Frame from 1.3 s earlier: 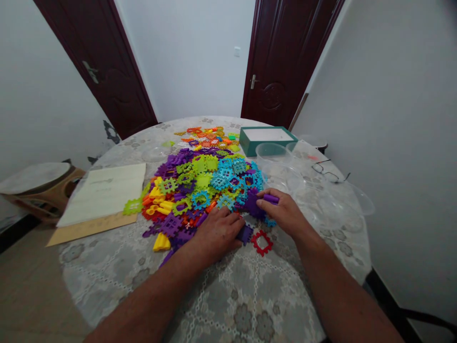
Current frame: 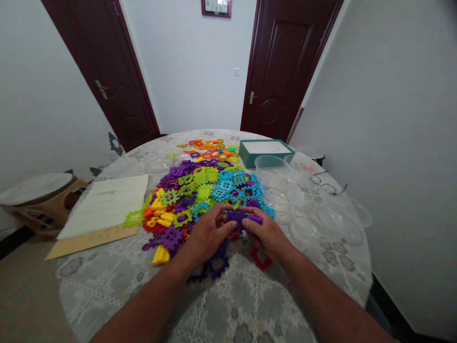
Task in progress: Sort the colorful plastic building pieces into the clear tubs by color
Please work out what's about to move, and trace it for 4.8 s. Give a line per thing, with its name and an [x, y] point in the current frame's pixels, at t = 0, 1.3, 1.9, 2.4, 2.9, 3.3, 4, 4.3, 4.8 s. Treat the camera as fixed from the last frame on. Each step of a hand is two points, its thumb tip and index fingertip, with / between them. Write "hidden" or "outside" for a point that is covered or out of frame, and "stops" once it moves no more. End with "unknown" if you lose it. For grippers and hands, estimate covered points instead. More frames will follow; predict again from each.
stack of purple gear pieces: [241, 219] [262, 145] [255, 147] hidden hidden hidden hidden hidden hidden
stack of dark purple gear pieces: hidden hidden hidden [216, 261] [216, 261] [224, 252] [244, 220] [244, 217] [228, 200]
left hand: [237, 223]/[235, 211] [231, 227]/[237, 228] [215, 212]/[220, 208] [212, 208]/[214, 207] [207, 204]/[209, 204] [212, 207]/[214, 207] [204, 249]/[210, 233] [206, 239]/[210, 233] [218, 200]/[216, 206]
right hand: [242, 219]/[242, 215] [257, 149]/[259, 146] [253, 151]/[253, 147] [249, 156]/[247, 154] [216, 270]/[210, 241] [222, 258]/[216, 246] [242, 221]/[240, 218] [243, 218]/[241, 215] [234, 200]/[237, 203]

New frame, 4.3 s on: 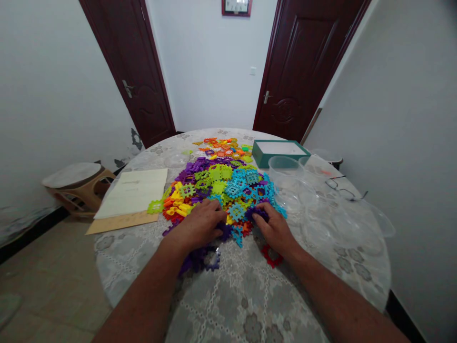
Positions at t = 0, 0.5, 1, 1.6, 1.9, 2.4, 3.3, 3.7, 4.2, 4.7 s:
stack of dark purple gear pieces: [256, 213] [243, 196] [243, 199] [240, 199] [243, 198] [274, 149] hidden hidden hidden hidden
left hand: [219, 231]/[223, 226] [232, 196]/[230, 201] [239, 206]/[240, 192] [238, 206]/[238, 190] [241, 203]/[240, 191] [229, 195]/[231, 190] [229, 205]/[232, 200] [237, 218]/[237, 199] [238, 224]/[239, 197] [225, 205]/[236, 192]
right hand: [255, 214]/[253, 212] [248, 196]/[250, 200] [243, 201]/[245, 197] [244, 204]/[244, 193] [246, 203]/[246, 194] [274, 153]/[275, 148] [262, 152]/[259, 148] [261, 195]/[255, 181] [257, 204]/[250, 193] [252, 200]/[246, 191]

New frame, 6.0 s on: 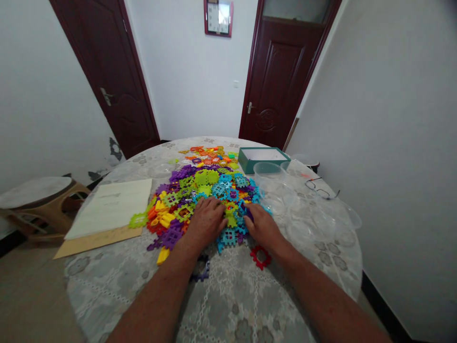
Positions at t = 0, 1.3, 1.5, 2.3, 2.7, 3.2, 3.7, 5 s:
stack of light blue gear pieces: hidden [241, 212] [241, 210] [234, 210] [219, 205] [224, 208] [221, 208] [216, 203]
left hand: [226, 220]/[227, 213] [231, 218]/[237, 215] [233, 216]/[238, 214] [232, 206]/[230, 200] [217, 197]/[217, 194] [225, 204]/[224, 198] [222, 204]/[220, 197] [222, 207]/[216, 192]
right hand: [246, 217]/[242, 206] [245, 213]/[241, 206] [245, 213]/[242, 206] [243, 214]/[237, 206] [242, 240]/[237, 235] [250, 213]/[244, 214] [233, 245]/[231, 232] [221, 257]/[222, 242]

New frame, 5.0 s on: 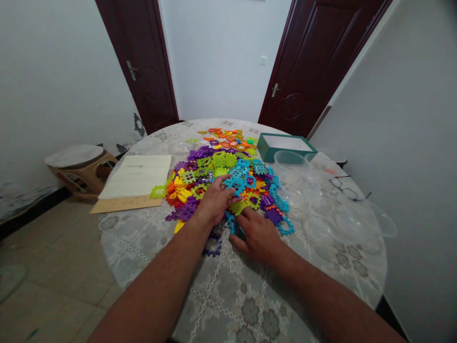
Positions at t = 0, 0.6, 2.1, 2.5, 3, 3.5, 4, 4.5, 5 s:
stack of light blue gear pieces: [233, 186] [235, 190] [249, 198] [291, 187] [359, 213] [355, 216] stops
stack of light blue gear pieces: hidden hidden hidden hidden hidden hidden hidden [291, 224] [285, 216]
clear plastic tub: [378, 222] [378, 222] [378, 222] [378, 222] [378, 222] [365, 220] [364, 214] [371, 213] [371, 213]
right hand: [233, 237]/[235, 224] [243, 223]/[241, 223] [249, 203]/[253, 196] [293, 192]/[294, 178] [373, 206]/[379, 196] [368, 228]/[361, 224] [373, 223]/[368, 217] [318, 217]/[309, 214] [279, 228]/[279, 214]

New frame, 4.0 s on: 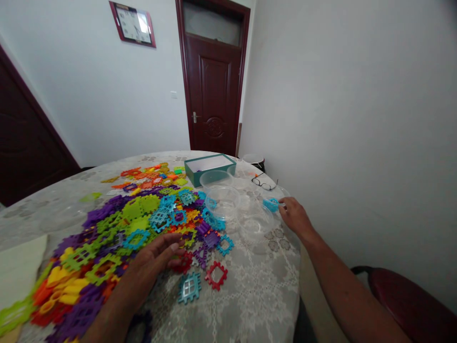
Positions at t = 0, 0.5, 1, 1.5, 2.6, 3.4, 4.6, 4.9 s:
stack of light blue gear pieces: hidden [223, 248] [218, 242] [213, 236] [176, 247] [168, 245] stops
left hand: [180, 244]/[181, 237] [165, 236]/[166, 235] [164, 241]/[168, 239] [173, 246]/[178, 242] [175, 243]/[176, 238] [174, 242]/[172, 233] stops
right hand: [282, 207]/[279, 203] [240, 229]/[234, 229] [222, 254]/[219, 239] [219, 245]/[208, 232] [191, 252]/[182, 246] [220, 239]/[217, 235] [215, 243]/[207, 237] [214, 247]/[204, 237]

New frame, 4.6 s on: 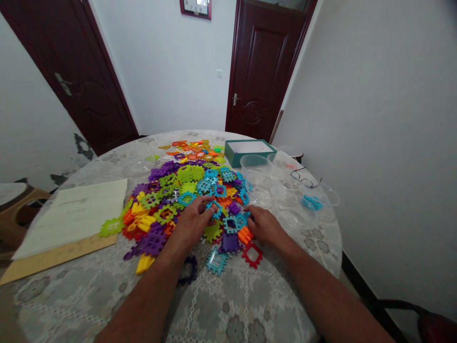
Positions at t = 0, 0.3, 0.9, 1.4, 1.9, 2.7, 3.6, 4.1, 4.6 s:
stack of light blue gear pieces: [214, 209] [214, 209] [210, 205] [223, 208] [214, 206] [215, 208] [214, 207] [221, 210] [229, 213]
left hand: [221, 206]/[217, 200] [221, 205]/[216, 199] [215, 206]/[211, 195] [221, 208]/[217, 199] [214, 207]/[211, 195] [216, 210]/[213, 197] [216, 211]/[212, 194] [222, 209]/[218, 196] [227, 213]/[225, 202]
right hand: [249, 220]/[241, 213] [248, 223]/[239, 211] [249, 219]/[244, 213] [235, 223]/[226, 218] [240, 223]/[239, 216] [235, 228]/[234, 224] [240, 222]/[240, 216] [238, 214]/[241, 213] [238, 212]/[241, 213]

